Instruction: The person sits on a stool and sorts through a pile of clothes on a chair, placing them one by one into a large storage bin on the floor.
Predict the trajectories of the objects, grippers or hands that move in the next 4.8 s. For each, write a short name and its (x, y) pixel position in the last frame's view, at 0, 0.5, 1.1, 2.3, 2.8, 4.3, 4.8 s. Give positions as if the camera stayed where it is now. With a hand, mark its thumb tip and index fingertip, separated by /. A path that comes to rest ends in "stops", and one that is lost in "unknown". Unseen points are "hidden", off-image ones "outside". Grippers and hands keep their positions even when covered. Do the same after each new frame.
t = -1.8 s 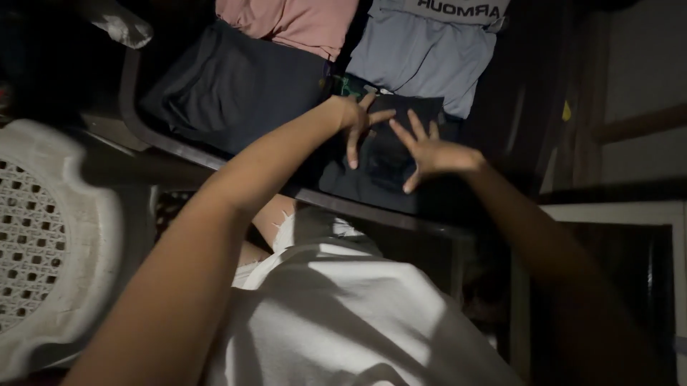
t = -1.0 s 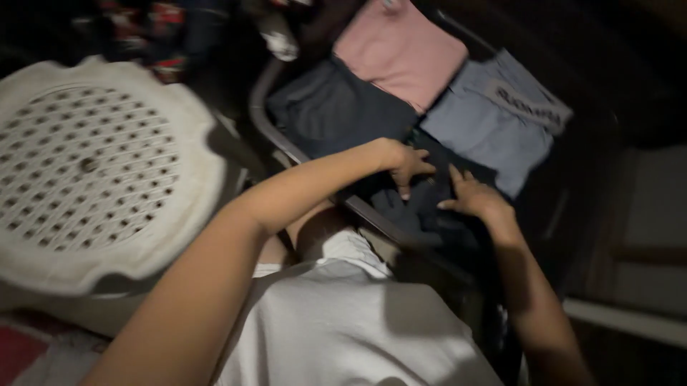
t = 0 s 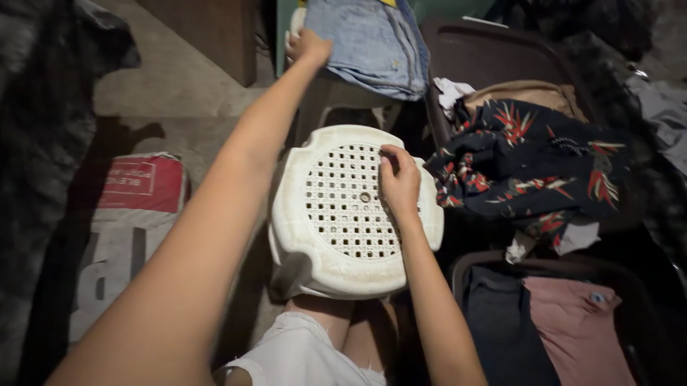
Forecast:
folded light blue jeans: (370, 45) (383, 59) (411, 190) outside outside outside outside
left hand: (330, 39)/(297, 26) (359, 33)/(354, 35) (402, 220)/(390, 176) (612, 361)/(605, 337) outside outside outside
right hand: (383, 159)/(384, 146) (390, 160)/(389, 150) (449, 168)/(437, 164) outside outside outside outside

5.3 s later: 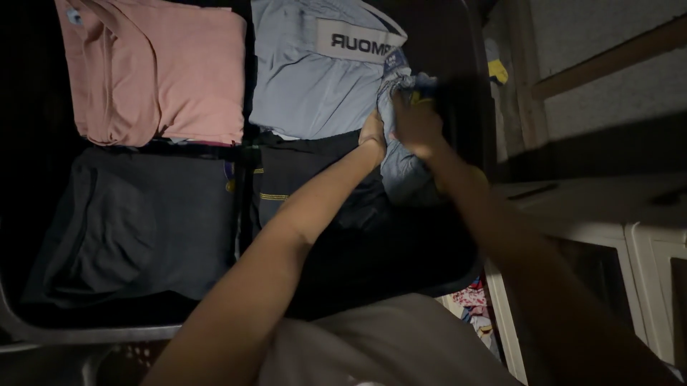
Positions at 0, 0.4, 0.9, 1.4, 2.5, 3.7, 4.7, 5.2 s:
folded light blue jeans: (408, 145) (405, 157) (403, 140) (401, 138) (412, 126) (408, 123) (402, 113) (382, 122)
left hand: (373, 137)/(381, 121) (384, 127)/(385, 120) (356, 76)/(360, 34) (358, 74)/(364, 35) (337, 195)/(374, 140) (331, 200)/(371, 152) (326, 203)/(366, 156) (315, 213)/(350, 165)
right hand: (392, 133)/(396, 93) (394, 132)/(397, 97) (410, 121)/(421, 88) (399, 118)/(401, 91) (425, 126)/(414, 114) (402, 171)/(403, 155) (399, 129)/(409, 102) (381, 112)/(383, 93)

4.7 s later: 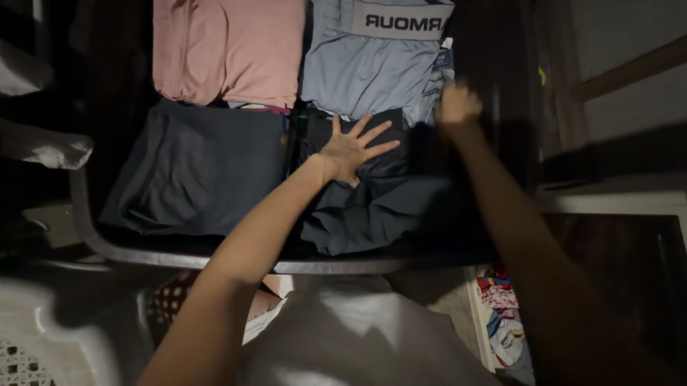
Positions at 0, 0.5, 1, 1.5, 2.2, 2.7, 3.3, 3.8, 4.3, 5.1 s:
folded light blue jeans: (438, 105) (416, 114) hidden hidden hidden hidden hidden hidden hidden hidden
left hand: (351, 188)/(397, 144) (339, 196)/(379, 151) (239, 232)/(243, 174) outside outside outside outside unknown
right hand: (433, 122)/(447, 95) (416, 104)/(420, 84) (180, 117)/(175, 115) outside outside outside outside unknown

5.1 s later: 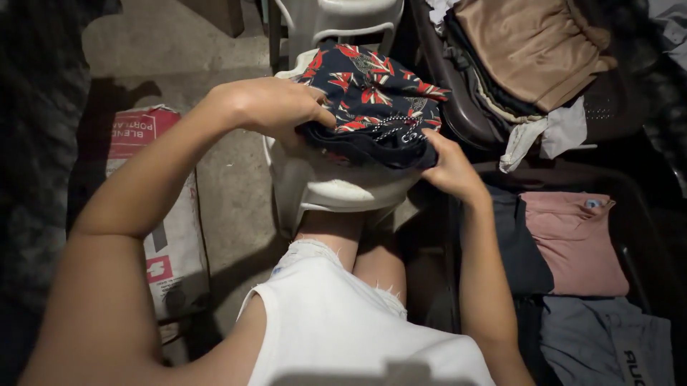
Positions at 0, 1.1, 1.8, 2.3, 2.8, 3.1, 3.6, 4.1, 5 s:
navy floral shorts: (367, 105) (374, 101) (602, 260) outside outside outside outside (519, 333) (519, 333)
left hand: (293, 154)/(334, 132) (349, 88)/(329, 54) unknown
right hand: (417, 172)/(408, 136) (421, 115)/(429, 113) (679, 300)/outside outside outside outside outside (518, 232)/(529, 209) (517, 84)/(513, 72)

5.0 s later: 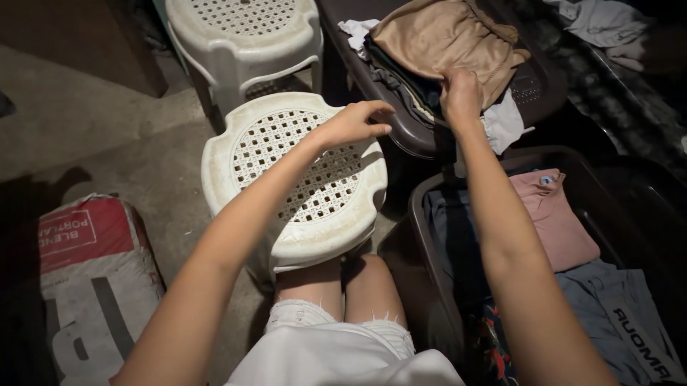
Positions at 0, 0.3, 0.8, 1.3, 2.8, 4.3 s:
tan satin shorts: (451, 45) (434, 54) (471, 114) (625, 264) (626, 334) (623, 350)
black folded shorts: (395, 73) hidden hidden hidden hidden (443, 44)
left hand: (387, 129)/(391, 109) (394, 87)/(417, 98) (445, 96)/(480, 99) (575, 185)/(591, 205) (574, 316)/(598, 314) (404, 69)/(413, 86)
right hand: (448, 80)/(442, 70) (456, 89)/(449, 65) (545, 156)/(532, 140) (678, 297)/(671, 276) (600, 341)/(650, 329) (466, 82)/(467, 66)

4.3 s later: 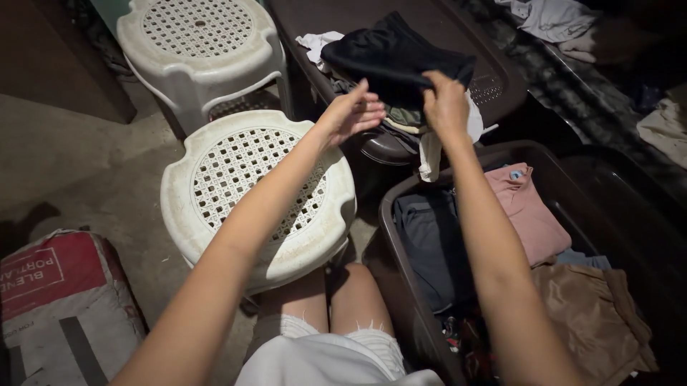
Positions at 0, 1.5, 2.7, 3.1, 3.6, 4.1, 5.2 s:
black folded shorts: (397, 56) (616, 315) (606, 303) (586, 309) stops
left hand: (363, 83)/(375, 98) (558, 288)/(551, 281) (556, 313)/(613, 309) (552, 276)/(594, 268) (414, 164)/(423, 139) (366, 139)/(370, 124) (358, 125)/(365, 120)
right hand: (422, 92)/(421, 76) (623, 382)/(628, 367) (568, 330)/(639, 318) (607, 309)/(633, 303) (451, 146)/(452, 135) (393, 120)/(393, 107) (402, 124)/(401, 109)

